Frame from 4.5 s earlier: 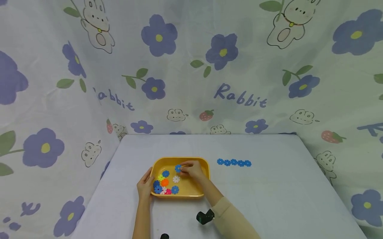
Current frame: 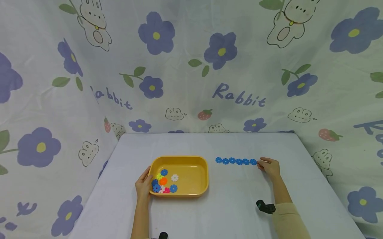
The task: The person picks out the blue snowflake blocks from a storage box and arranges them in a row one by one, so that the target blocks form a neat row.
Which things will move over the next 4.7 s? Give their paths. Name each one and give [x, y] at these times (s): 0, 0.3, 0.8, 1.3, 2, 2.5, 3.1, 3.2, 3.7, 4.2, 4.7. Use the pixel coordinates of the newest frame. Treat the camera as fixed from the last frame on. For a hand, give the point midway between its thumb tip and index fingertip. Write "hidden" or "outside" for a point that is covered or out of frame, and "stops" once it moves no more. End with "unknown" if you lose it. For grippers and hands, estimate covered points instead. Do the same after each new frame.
blue snowflake block: [164, 173] [164, 173] [164, 173] [164, 173] [164, 173] [164, 173] [159, 177] [159, 178] stops
yellow snowflake block: [159, 177] [159, 177] [159, 177] [159, 177] [159, 177] [159, 177] hidden hidden hidden hidden [155, 184]
right hand: [259, 161] [259, 161] [240, 159] [207, 163] [172, 160] [165, 166] [156, 173] [157, 173] [157, 178] [149, 182] [150, 182]

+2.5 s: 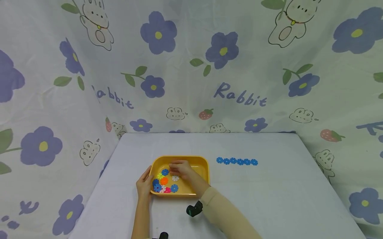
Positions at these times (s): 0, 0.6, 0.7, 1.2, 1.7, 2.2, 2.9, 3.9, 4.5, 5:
blue snowflake block: [165, 173] [160, 176] [160, 177] [159, 178] [156, 178] [157, 178] [171, 168] [180, 162] [188, 159] [203, 156]
yellow snowflake block: [160, 177] hidden hidden hidden hidden [156, 183] [171, 176] [179, 174] stops
right hand: [165, 166] [157, 172] [158, 172] [158, 178] [149, 181] [151, 182] [167, 170] [176, 162] [186, 158] [203, 156]

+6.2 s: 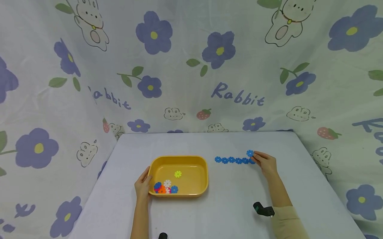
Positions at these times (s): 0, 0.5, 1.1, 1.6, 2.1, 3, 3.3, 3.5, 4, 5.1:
blue snowflake block: [250, 153] [262, 157] [261, 160] [261, 160] [261, 160] [260, 161] [260, 161] [260, 161] [260, 161] hidden
right hand: [252, 154] [265, 158] [264, 161] [265, 157] [262, 157] [261, 162] [261, 163] [261, 163] [261, 163] [251, 161]

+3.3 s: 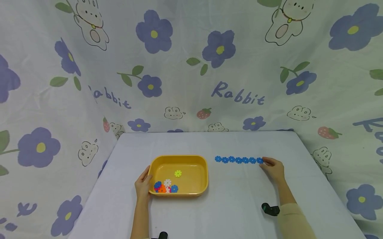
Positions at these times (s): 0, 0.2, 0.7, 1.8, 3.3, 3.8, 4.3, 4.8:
blue snowflake block: [174, 189] [174, 189] [174, 189] [174, 189] [174, 189] [168, 187] [162, 185] [157, 184]
orange snowflake block: [162, 189] [162, 189] [162, 189] [162, 189] [162, 189] [156, 187] [155, 181] [162, 174]
white snowflake block: [168, 189] [168, 189] [168, 189] [168, 189] [168, 189] [165, 184] [162, 179] [159, 174]
right hand: [261, 162] [261, 162] [261, 162] [251, 160] [170, 186] [153, 191] [148, 187] [154, 181]

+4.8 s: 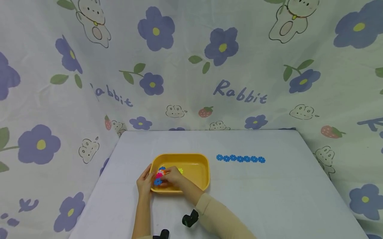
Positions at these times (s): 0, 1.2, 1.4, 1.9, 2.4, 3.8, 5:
blue snowflake block: [158, 182] [178, 165] [179, 166] [179, 169] [179, 171] [207, 155] [267, 159]
orange snowflake block: [163, 173] hidden hidden [186, 161] [180, 163] stops
pink snowflake block: [159, 175] [180, 159] [180, 160] [181, 163] [173, 166] stops
white snowflake block: [161, 173] [182, 157] [183, 157] [184, 160] [178, 166] stops
right hand: [155, 179] [175, 163] [177, 163] [179, 165] [178, 165] [206, 156] [268, 159]

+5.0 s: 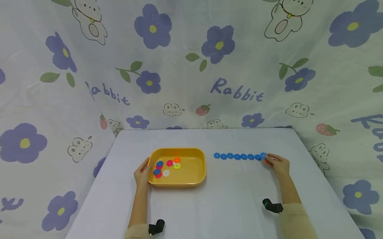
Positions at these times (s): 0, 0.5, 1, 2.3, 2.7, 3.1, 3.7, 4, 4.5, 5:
right hand: [264, 157] [272, 158] [270, 158] [269, 160] [268, 160] [267, 158] [214, 152] [193, 152] [171, 157] [156, 165]

